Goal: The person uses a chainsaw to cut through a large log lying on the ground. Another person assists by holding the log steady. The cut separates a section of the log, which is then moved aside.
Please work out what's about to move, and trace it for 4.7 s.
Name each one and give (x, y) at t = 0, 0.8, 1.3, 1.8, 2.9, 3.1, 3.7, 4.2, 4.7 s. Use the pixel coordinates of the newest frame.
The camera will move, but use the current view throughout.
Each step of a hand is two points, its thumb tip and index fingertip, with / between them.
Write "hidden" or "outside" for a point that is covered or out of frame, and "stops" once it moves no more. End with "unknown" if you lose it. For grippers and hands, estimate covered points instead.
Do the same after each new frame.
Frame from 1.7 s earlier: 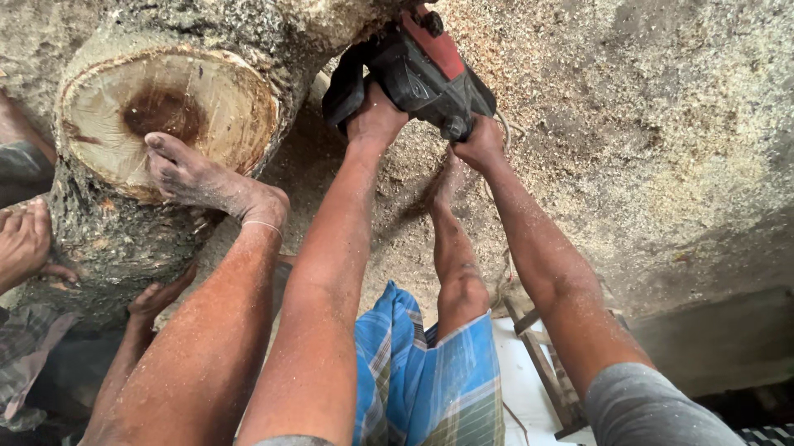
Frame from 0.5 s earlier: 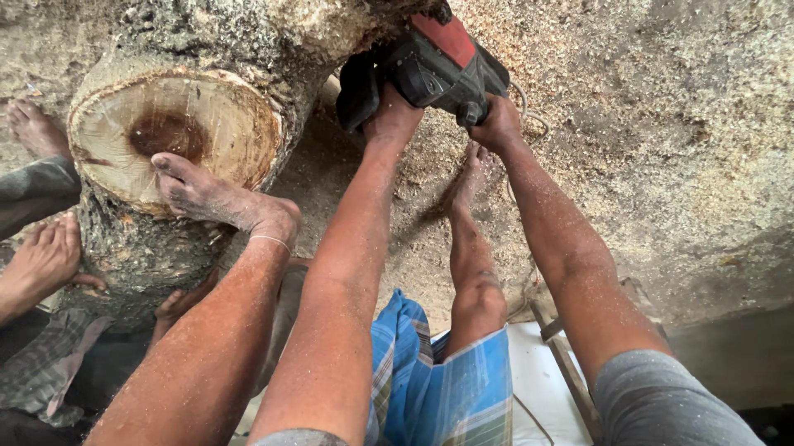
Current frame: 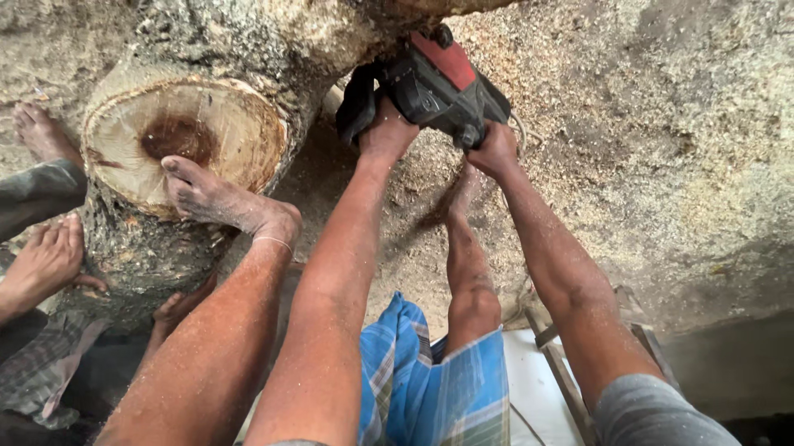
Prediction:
left hand: (425, 106)/(402, 83) (427, 114)/(402, 93) (427, 124)/(401, 101) (428, 130)/(402, 105) (424, 125)/(397, 96) (425, 125)/(396, 95) (426, 114)/(403, 93) (415, 110)/(389, 90) (424, 115)/(401, 91)
right hand: (459, 139)/(463, 129) (461, 151)/(466, 141) (464, 158)/(468, 147) (466, 165)/(469, 158) (463, 163)/(470, 156) (458, 156)/(468, 138) (465, 150)/(472, 132) (468, 153)/(471, 136) (460, 154)/(473, 136)

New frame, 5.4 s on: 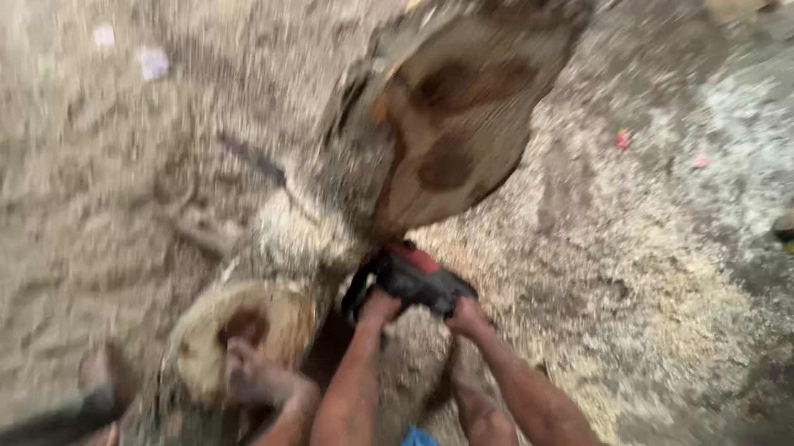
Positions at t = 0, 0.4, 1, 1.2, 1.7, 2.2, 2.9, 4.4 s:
left hand: (412, 291)/(396, 276) (412, 294)/(397, 278) (407, 301)/(392, 290) (403, 303)/(395, 292) (401, 305)/(387, 292) (397, 309)/(382, 294) (396, 309)/(383, 296) (395, 310)/(385, 302)
right hand: (441, 313)/(446, 295) (437, 326)/(446, 318) (431, 332)/(444, 322) (432, 333)/(447, 327) (438, 336)/(449, 331) (445, 341)/(454, 337) stops

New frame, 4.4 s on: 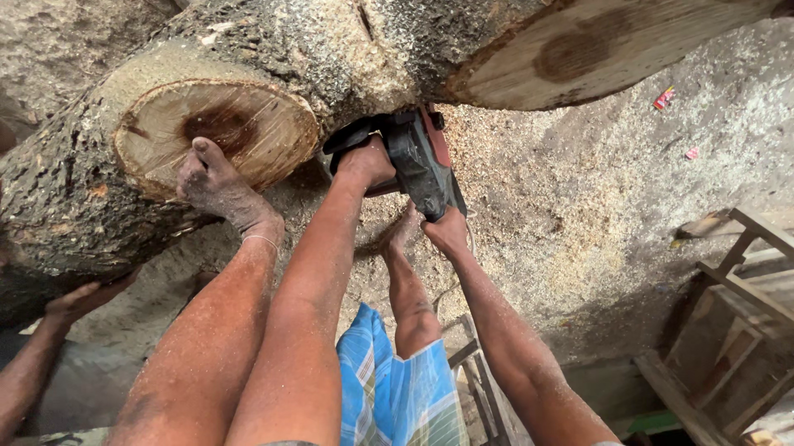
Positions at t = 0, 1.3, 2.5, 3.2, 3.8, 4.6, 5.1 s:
red and black chainsaw: (417, 159) (419, 145) (420, 141) (421, 136) (423, 138) (420, 144) (418, 145)
left hand: (390, 167)/(378, 152) (422, 152)/(405, 126) (419, 145)/(404, 119) (419, 140)/(403, 114) (419, 144)/(405, 116) (416, 157)/(402, 132) (413, 163)/(398, 144)
right hand: (425, 221)/(432, 219) (420, 195)/(427, 188) (423, 182)/(428, 176) (422, 159)/(429, 161) (425, 178)/(429, 172) (424, 196)/(429, 188) (426, 199)/(431, 195)

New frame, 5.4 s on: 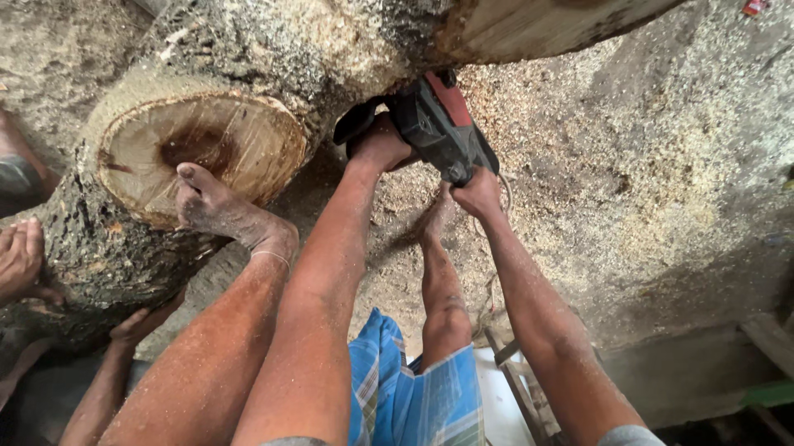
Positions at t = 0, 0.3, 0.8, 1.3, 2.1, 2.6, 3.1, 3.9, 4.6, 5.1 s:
red and black chainsaw: (434, 124) (435, 128) (436, 125) (437, 107) (437, 97) (442, 97) (442, 101) (442, 106) stops
left hand: (423, 142)/(407, 132) (425, 144)/(401, 132) (423, 132)/(400, 124) (430, 108)/(416, 97) (423, 101)/(415, 93) (426, 91)/(419, 76) (434, 99)/(420, 90) (435, 116)/(418, 91) (433, 121)/(408, 95) (431, 121)/(406, 103)
right hand: (450, 183)/(456, 183) (447, 185)/(457, 186) (448, 180)/(456, 179) (442, 144)/(449, 133) (440, 114)/(445, 112) (440, 118)/(450, 114) (445, 134)/(449, 131) (446, 145)/(450, 141) (447, 152)/(452, 149) (449, 156)/(452, 152)

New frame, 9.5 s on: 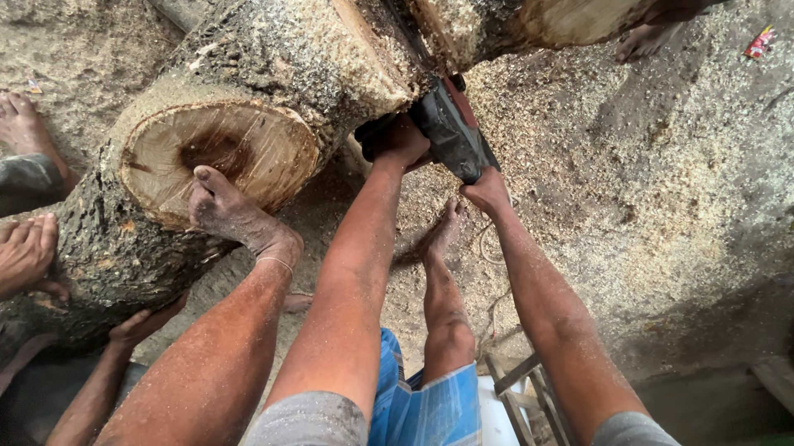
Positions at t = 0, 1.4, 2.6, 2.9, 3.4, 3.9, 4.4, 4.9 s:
red and black chainsaw: (444, 128) (434, 138) (604, 350) (647, 425) outside outside (765, 397) outside
left hand: (434, 134)/(418, 127) (435, 135)/(425, 125) (569, 356)/(552, 325) (610, 438)/(590, 397) outside outside/(704, 435) (730, 410)/(727, 375) outside/(793, 377)
right hand: (456, 186)/(462, 178) (447, 195)/(456, 199) (698, 415)/(687, 384) outside outside outside outside outside

